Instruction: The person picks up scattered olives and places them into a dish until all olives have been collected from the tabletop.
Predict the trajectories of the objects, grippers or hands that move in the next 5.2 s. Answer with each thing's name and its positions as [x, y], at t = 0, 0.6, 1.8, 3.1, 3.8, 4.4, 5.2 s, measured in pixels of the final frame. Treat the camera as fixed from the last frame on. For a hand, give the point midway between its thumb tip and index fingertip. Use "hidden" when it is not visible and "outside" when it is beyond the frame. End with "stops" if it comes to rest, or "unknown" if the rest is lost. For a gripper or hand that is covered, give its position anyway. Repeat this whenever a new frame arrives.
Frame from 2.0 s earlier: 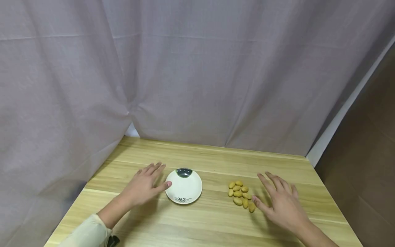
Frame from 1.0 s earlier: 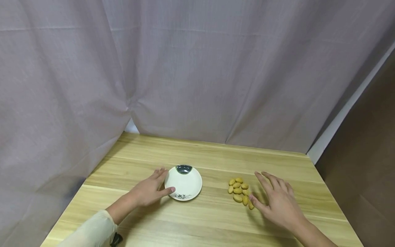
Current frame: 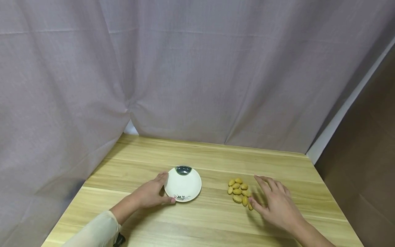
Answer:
yellow-green olive: [251, 205] [251, 205] [251, 206] [251, 203] [245, 198] [237, 195] [231, 192]
right hand: [257, 186] [257, 189] [253, 207] [257, 203] [251, 197] [242, 194] [236, 191]

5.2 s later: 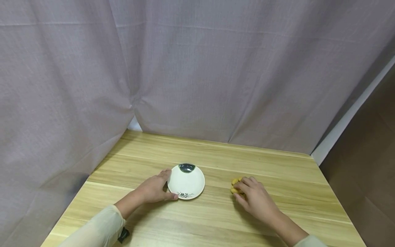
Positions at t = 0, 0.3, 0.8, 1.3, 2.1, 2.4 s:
yellow-green olive: [235, 191] [233, 189] [228, 188] [222, 186] [213, 185] [210, 184]
right hand: [240, 191] [237, 190] [232, 188] [226, 186] [218, 185] [214, 184]

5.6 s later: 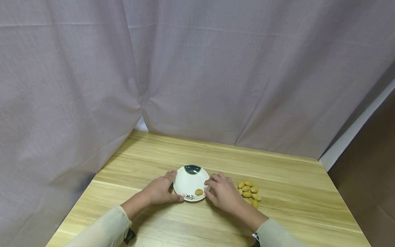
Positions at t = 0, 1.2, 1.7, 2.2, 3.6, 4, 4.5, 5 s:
yellow-green olive: [240, 191] [240, 191] [240, 192] [239, 194] [230, 189] [227, 187] [221, 185] [215, 183]
right hand: [212, 188] [238, 190] [244, 192] [244, 194] [236, 188] [232, 187] [226, 185] [221, 182]

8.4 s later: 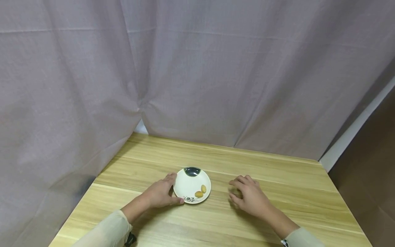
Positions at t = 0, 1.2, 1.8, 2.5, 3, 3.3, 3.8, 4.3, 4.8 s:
yellow-green olive: [247, 196] [247, 196] [245, 195] [245, 195] [244, 194] [244, 193] [239, 189] [234, 187] [228, 185]
right hand: [235, 189] [247, 197] [250, 195] [251, 197] [249, 196] [249, 192] [245, 189] [238, 186] [232, 185]

